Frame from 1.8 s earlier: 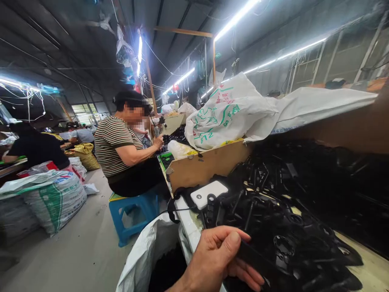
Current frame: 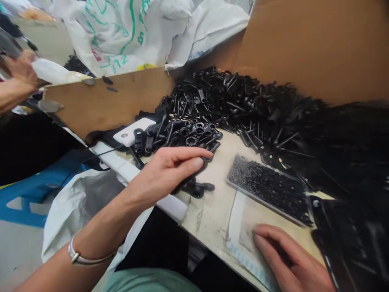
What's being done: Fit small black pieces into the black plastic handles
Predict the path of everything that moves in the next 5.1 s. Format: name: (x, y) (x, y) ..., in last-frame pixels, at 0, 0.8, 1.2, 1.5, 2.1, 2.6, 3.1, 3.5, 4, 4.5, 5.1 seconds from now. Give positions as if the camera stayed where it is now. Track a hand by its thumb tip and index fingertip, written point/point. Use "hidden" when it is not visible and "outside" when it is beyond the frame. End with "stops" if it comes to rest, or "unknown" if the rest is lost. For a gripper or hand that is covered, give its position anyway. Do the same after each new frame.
black plastic handle: (188, 175) (221, 213) (220, 215) (230, 208) (236, 215) (240, 232) (235, 214) (240, 220) (234, 215) (230, 214) (230, 214)
left hand: (205, 161)/(212, 156) (209, 221)/(221, 220) (213, 209)/(218, 210) (224, 204)/(230, 202) (224, 213)/(239, 217) (224, 218)/(238, 219) (232, 219)/(224, 218) (240, 226)/(232, 225) (235, 221)/(232, 215) (242, 175)/(237, 182) (238, 171)/(240, 182)
right hand: (260, 240)/(255, 235) (264, 235)/(260, 233) (269, 235)/(267, 229) (274, 243)/(272, 235) (246, 228)/(243, 226) (255, 232)/(248, 228) (270, 230)/(265, 225) (272, 232)/(268, 228) (280, 232)/(275, 229) (288, 233)/(288, 230) (287, 224)/(285, 219)

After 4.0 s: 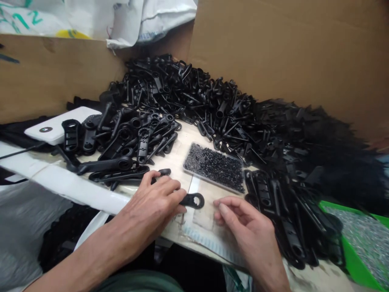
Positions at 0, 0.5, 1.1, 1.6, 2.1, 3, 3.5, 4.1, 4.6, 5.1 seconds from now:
small black pin: hidden hidden hidden hidden hidden (202, 208) (188, 220) (185, 223) (188, 220) (194, 225)
left hand: (186, 206)/(185, 201) (195, 162)/(191, 169) (190, 159)/(193, 169) (211, 206)/(214, 221) (184, 207)/(187, 213) (191, 215)/(191, 200) (186, 223)/(188, 203) (180, 222)/(187, 208) (182, 223)/(191, 207) (185, 228)/(194, 207)
right hand: (220, 204)/(218, 203) (226, 203)/(227, 201) (225, 197)/(225, 193) (213, 201)/(213, 192) (220, 161)/(214, 159) (202, 214)/(208, 204) (195, 226)/(192, 220) (193, 231)/(188, 224) (197, 235)/(191, 225) (197, 235)/(195, 224)

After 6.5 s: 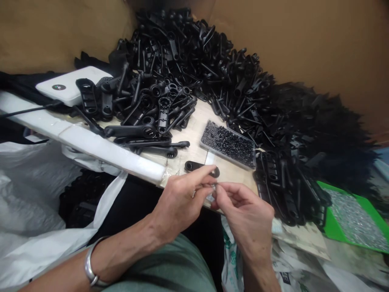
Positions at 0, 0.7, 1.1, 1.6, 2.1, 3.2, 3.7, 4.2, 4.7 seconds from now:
black plastic handle: (199, 168) (205, 169) (207, 172) (210, 173) (213, 173) (215, 175) (214, 174) (211, 175) (210, 174)
small black pin: (215, 184) (223, 180) (222, 179) hidden hidden (227, 179) (223, 177) (217, 175) (216, 175)
left hand: (208, 188)/(219, 167) (191, 172)/(199, 166) (195, 179)/(203, 173) (207, 185)/(215, 177) (208, 178)/(225, 164) (209, 179)/(223, 166) (207, 180)/(220, 161) (203, 179)/(213, 164) (203, 179)/(213, 167)
right hand: (217, 187)/(215, 187) (225, 182)/(224, 182) (225, 181)/(223, 182) unknown

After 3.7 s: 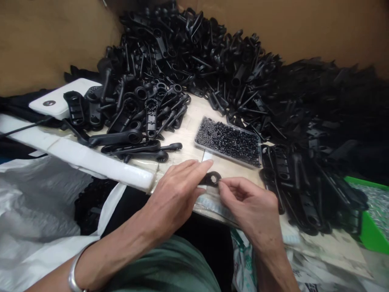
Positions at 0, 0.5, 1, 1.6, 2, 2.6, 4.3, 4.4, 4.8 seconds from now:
black plastic handle: (207, 178) (204, 179) (204, 179) (206, 179) (208, 179) (212, 181) (332, 174) (347, 154) (317, 163)
small black pin: (219, 181) (213, 178) (211, 178) hidden hidden hidden hidden hidden hidden
left hand: (200, 185)/(213, 164) (196, 184)/(206, 166) (196, 184)/(206, 171) (197, 184)/(208, 177) (198, 183)/(209, 176) (203, 189)/(210, 177) (189, 188)/(195, 165) unknown
right hand: (223, 184)/(219, 185) (219, 183)/(214, 186) (214, 184)/(213, 193) (212, 181)/(218, 195) (213, 182)/(212, 189) (215, 184)/(223, 166) (342, 162)/(350, 135) (364, 153)/(368, 128) (331, 156)/(318, 146)

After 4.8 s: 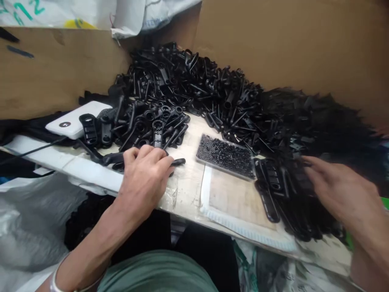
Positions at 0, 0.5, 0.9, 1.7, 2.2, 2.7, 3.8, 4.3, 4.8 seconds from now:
black plastic handle: (170, 164) (179, 143) (218, 191) (212, 192) (214, 196) (214, 200) (205, 193) stops
left hand: (175, 165)/(174, 167) (188, 146)/(184, 153) (221, 181)/(218, 191) (205, 198)/(210, 197) (205, 201)/(216, 198) (205, 203)/(223, 194) (195, 196)/(209, 189) (190, 177)/(201, 175) (197, 146)/(198, 157)
right hand: (311, 168)/(301, 159) (290, 179)/(282, 170) (232, 184)/(225, 174) (222, 188)/(218, 182) (225, 194)/(219, 184) (219, 199)/(213, 193) (245, 182)/(240, 180) (233, 159)/(229, 157) (242, 160)/(232, 157)

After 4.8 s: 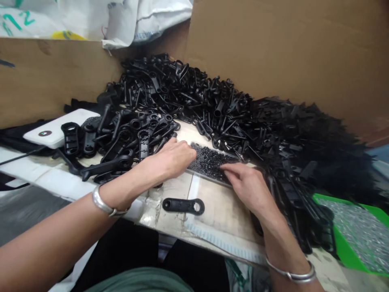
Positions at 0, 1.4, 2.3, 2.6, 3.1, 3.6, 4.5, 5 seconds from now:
black plastic handle: (183, 206) (183, 206) (183, 206) (184, 208) (186, 210) (188, 212) (185, 213) (183, 215)
small black pin: hidden (205, 199) (201, 207) (202, 210) (201, 210) (205, 215) hidden hidden
left hand: (183, 156)/(184, 167) (203, 201)/(198, 193) (196, 205)/(201, 205) (195, 207)/(204, 209) (194, 211)/(206, 210) (174, 214)/(185, 212) (177, 217)/(183, 214) (178, 220)/(183, 218)
right hand: (229, 170)/(219, 166) (206, 203)/(208, 195) (203, 209)/(200, 206) (203, 213)/(200, 208) (201, 209)/(200, 211) (208, 216)/(205, 219) (199, 217)/(200, 229) (199, 214)/(201, 228)

